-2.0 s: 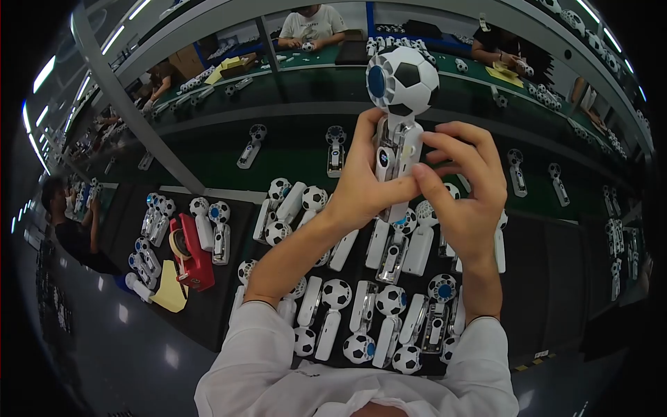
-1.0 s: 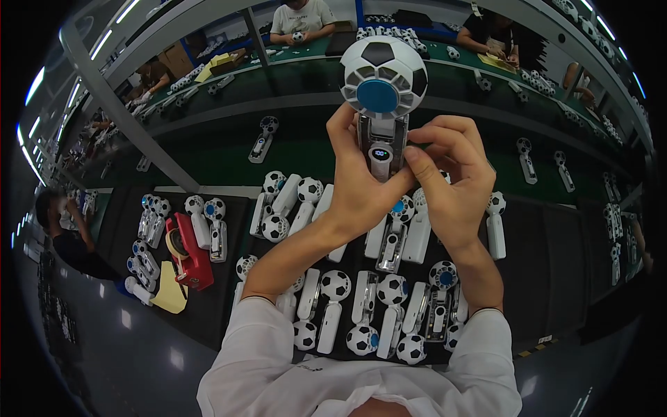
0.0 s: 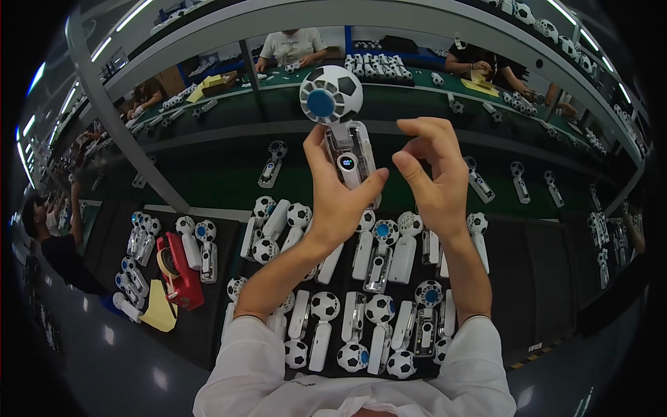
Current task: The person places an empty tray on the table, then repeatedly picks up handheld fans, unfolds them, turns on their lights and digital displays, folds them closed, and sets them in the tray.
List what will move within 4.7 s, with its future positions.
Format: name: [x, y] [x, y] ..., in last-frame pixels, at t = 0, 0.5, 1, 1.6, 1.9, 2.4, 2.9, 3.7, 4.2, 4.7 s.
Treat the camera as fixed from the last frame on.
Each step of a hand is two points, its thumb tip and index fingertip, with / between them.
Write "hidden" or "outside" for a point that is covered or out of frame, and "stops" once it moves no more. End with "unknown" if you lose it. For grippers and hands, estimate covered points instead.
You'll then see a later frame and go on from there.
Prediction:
soccer-ball fan with blue cap: [345, 138] [348, 139] [366, 143] [348, 140] [353, 144] [340, 137] [343, 133] [354, 140] [356, 138] [362, 141]
left hand: [383, 173]/[333, 124] [387, 176]/[336, 123] [388, 189]/[362, 129] [388, 180]/[333, 121] [389, 181]/[330, 123] [379, 175]/[329, 118] [376, 174]/[331, 118] [383, 180]/[345, 125] [383, 178]/[347, 124] [387, 179]/[353, 126]
right hand: [395, 159]/[401, 137] [378, 156]/[382, 151] [448, 123]/[450, 115] [377, 176]/[382, 161] [382, 176]/[386, 167] [377, 184]/[383, 177] [436, 125]/[442, 122] [460, 37]/[471, 41] [478, 47]/[476, 44] [476, 46]/[478, 44]

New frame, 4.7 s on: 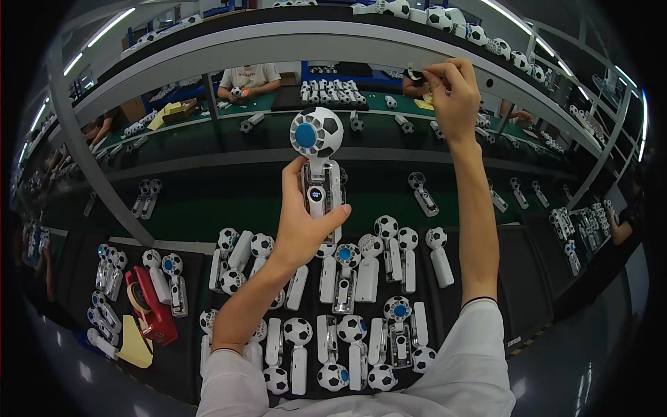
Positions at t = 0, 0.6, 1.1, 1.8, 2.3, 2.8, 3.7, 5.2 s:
soccer-ball fan with blue cap: [321, 172] [311, 172] [350, 189] [359, 193] [344, 203] [323, 208] [528, 247] hidden
soccer-ball fan with blue cap: [141, 198] [141, 198] [141, 198] [141, 198] [141, 198] [141, 198] [141, 198] [129, 215]
soccer-ball fan with grey cap: [151, 198] [151, 198] [151, 198] [151, 198] [151, 198] [151, 198] [151, 198] [234, 193]
left hand: [346, 207]/[311, 158] [346, 198]/[302, 158] [369, 224]/[340, 179] [361, 224]/[341, 177] [348, 230]/[331, 190] [327, 231]/[311, 196] [239, 268]/[240, 255] [166, 215]/[187, 215]
right hand: [428, 73]/[430, 71] [444, 88]/[445, 86] [392, 171]/[388, 166] [400, 200]/[392, 199] [396, 203]/[388, 202] [375, 196]/[364, 198] [507, 202]/[510, 189] [220, 207]/[234, 192]

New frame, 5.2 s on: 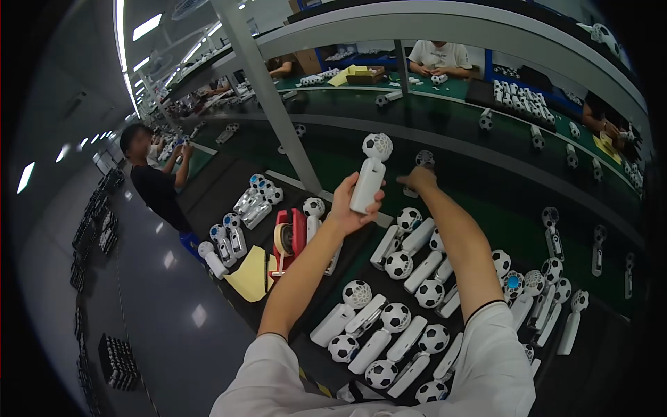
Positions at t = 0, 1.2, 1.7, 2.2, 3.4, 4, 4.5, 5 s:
soccer-ball fan with blue cap: [370, 174] [622, 278] [619, 273] [615, 274] [619, 279] [609, 275] [625, 289] [623, 299]
soccer-ball fan with grey cap: [419, 173] hidden hidden [632, 283] [620, 270] [613, 267] [616, 270] [622, 282]
left hand: [358, 174]/[382, 182] [564, 269]/[550, 205] [554, 269]/[554, 204] [554, 272]/[554, 207] [552, 267]/[553, 205] [552, 235]/[552, 214] [553, 272]/[555, 208] [552, 258]/[554, 215]
right hand: [406, 183]/[423, 173] [591, 268]/[600, 226] [589, 280]/[599, 225] [592, 281]/[600, 227] [591, 277]/[598, 227] [601, 259]/[596, 230] [593, 288]/[599, 236] [594, 308]/[604, 243]

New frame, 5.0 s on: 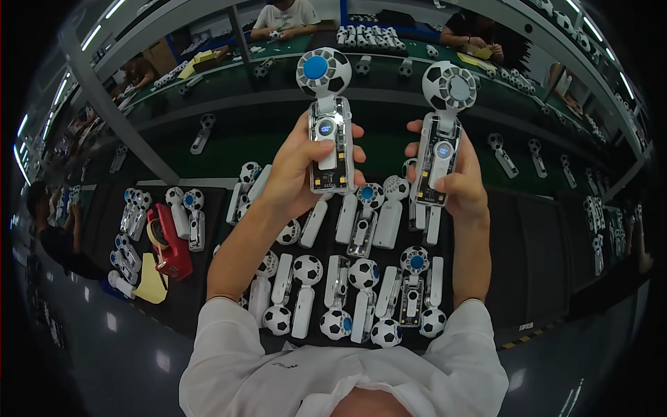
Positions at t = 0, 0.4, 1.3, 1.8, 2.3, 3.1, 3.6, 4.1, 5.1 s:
soccer-ball fan with blue cap: [328, 121] [322, 142] [91, 270] [320, 121] [335, 136] stops
soccer-ball fan with grey cap: [442, 133] [439, 141] [576, 202] [416, 128] [437, 141] stops
soccer-ball fan with blue cap: [434, 215] [434, 215] [434, 215] [434, 215] [434, 215] [501, 225] [523, 196] [439, 104] [424, 109]
soccer-ball fan with blue cap: [417, 198] [417, 198] [417, 198] [417, 198] [417, 198] [437, 197] [441, 188] [359, 138] [342, 109]
left hand: [332, 144]/[337, 108] [330, 172]/[333, 116] [96, 219]/[98, 201] [327, 122]/[320, 123] [368, 145]/[356, 132] [439, 222]/[435, 195] [446, 198]/[442, 193] [342, 145]/[370, 131] [350, 152]/[335, 94]
right hand: [439, 181]/[428, 115] [459, 166]/[424, 125] [586, 172]/[584, 159] [406, 121]/[410, 124] [436, 174]/[446, 171] [506, 253]/[493, 230] [531, 219]/[514, 199] [463, 121]/[427, 108] [419, 148]/[413, 102]

